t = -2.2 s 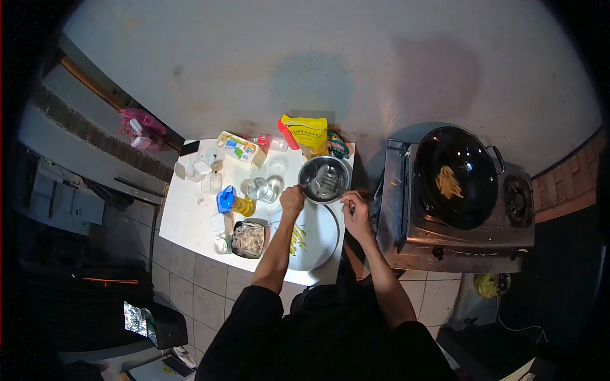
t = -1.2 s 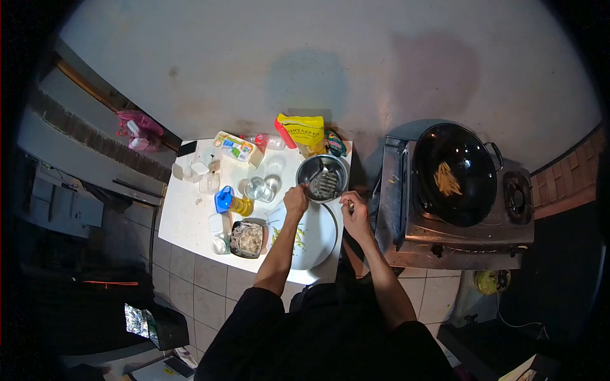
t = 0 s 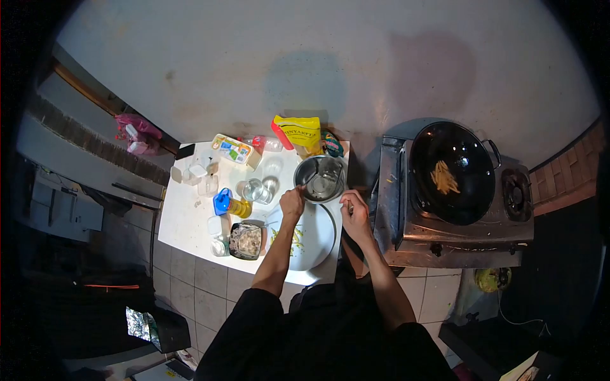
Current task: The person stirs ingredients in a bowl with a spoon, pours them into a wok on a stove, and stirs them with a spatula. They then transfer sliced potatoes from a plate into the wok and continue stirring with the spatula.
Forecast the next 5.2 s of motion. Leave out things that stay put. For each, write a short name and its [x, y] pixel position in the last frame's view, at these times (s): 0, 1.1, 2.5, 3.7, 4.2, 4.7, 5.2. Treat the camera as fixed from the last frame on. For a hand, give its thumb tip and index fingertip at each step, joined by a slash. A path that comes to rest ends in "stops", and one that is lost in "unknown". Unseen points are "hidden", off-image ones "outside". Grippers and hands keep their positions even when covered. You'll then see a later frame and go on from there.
metal spoon: [310, 178] [311, 183] [324, 185] [323, 185] [319, 178] [325, 181] [319, 184]
slotted metal spatula: [335, 180] [342, 176] [346, 182] [352, 180] [355, 170] [353, 177] [358, 167]
left hand: [303, 184]/[300, 189] [301, 190]/[298, 194] [314, 193]/[310, 199] [312, 193]/[309, 197] [312, 185]/[309, 191] [315, 189]/[311, 195] [311, 191]/[308, 195]
right hand: [345, 201]/[345, 198] [353, 196]/[351, 195] [355, 198]/[354, 195] [362, 192]/[360, 193] [368, 189]/[365, 191] [365, 192]/[362, 194] [368, 192]/[368, 189]

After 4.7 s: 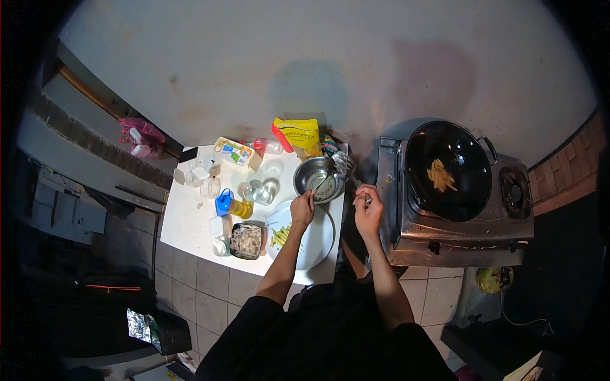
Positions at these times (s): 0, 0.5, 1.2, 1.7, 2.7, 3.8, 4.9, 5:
metal spoon: [323, 181] [318, 184] [310, 190] [333, 184] [357, 187] stops
slotted metal spatula: [350, 175] [354, 165] [439, 185] [497, 178] [479, 170] [481, 175] stops
left hand: [314, 189]/[310, 195] [310, 192]/[307, 196] [303, 193]/[299, 196] [338, 193]/[329, 189] [407, 179]/[399, 179] [406, 179]/[400, 176] unknown
right hand: [362, 190]/[359, 192] [364, 189]/[364, 186] [460, 215]/[461, 211] [510, 174]/[507, 174] [486, 165]/[486, 165] [491, 171]/[490, 172] stops

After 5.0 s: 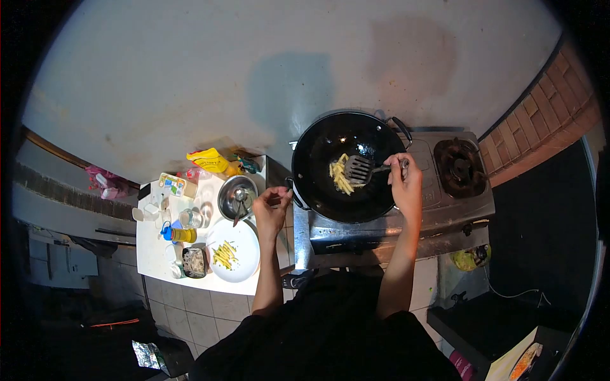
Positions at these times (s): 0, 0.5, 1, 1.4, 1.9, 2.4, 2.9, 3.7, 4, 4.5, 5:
slotted metal spatula: [373, 170] [368, 166] [366, 165] [366, 165] [369, 165] [372, 162] [367, 171] [378, 162] [390, 161] [387, 165] [373, 167]
right hand: [393, 159]/[391, 159] [388, 158]/[386, 159] [383, 162]/[382, 162] [379, 163]/[379, 163] [382, 164]/[381, 165] [383, 166]/[383, 164] [379, 168]/[378, 169] [390, 163]/[389, 162] [408, 159]/[403, 159] [402, 164]/[400, 164] [389, 166]/[387, 166]

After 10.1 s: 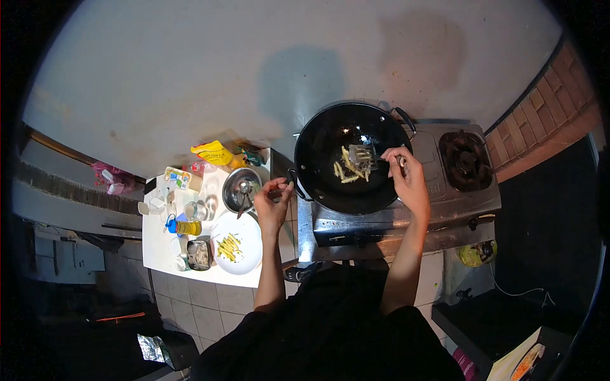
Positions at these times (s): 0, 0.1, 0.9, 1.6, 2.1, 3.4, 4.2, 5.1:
slotted metal spatula: [374, 158] [374, 159] [380, 161] [375, 162] [382, 145] [365, 156] [370, 160] [368, 163]
right hand: [391, 156]/[389, 156] [392, 155]/[389, 156] [402, 151]/[399, 153] [397, 151]/[395, 153] [391, 146]/[391, 143] [382, 147]/[380, 146] [386, 148]/[384, 150] [384, 150]/[384, 151]

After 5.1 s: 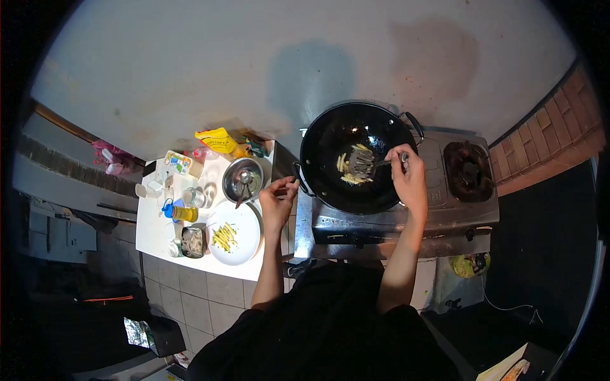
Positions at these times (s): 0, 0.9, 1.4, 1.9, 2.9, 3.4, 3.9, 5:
slotted metal spatula: [376, 164] [381, 151] [396, 156] [395, 149] [372, 156] [387, 159] [372, 177] [380, 169]
batch of oily potato strips: [355, 165] [347, 166] [356, 165] [355, 160] [343, 166] [342, 162] [348, 157] [347, 165]
left hand: [295, 183]/[292, 176] [296, 180]/[291, 175] [295, 176]/[290, 173] [291, 166]/[284, 165] [295, 177]/[291, 176] stops
right hand: [393, 153]/[392, 154] [397, 148]/[395, 148] [405, 148]/[405, 148] [398, 131]/[399, 132] [385, 138]/[384, 141] [403, 165]/[400, 163] [404, 165]/[398, 170] [397, 166]/[395, 166]

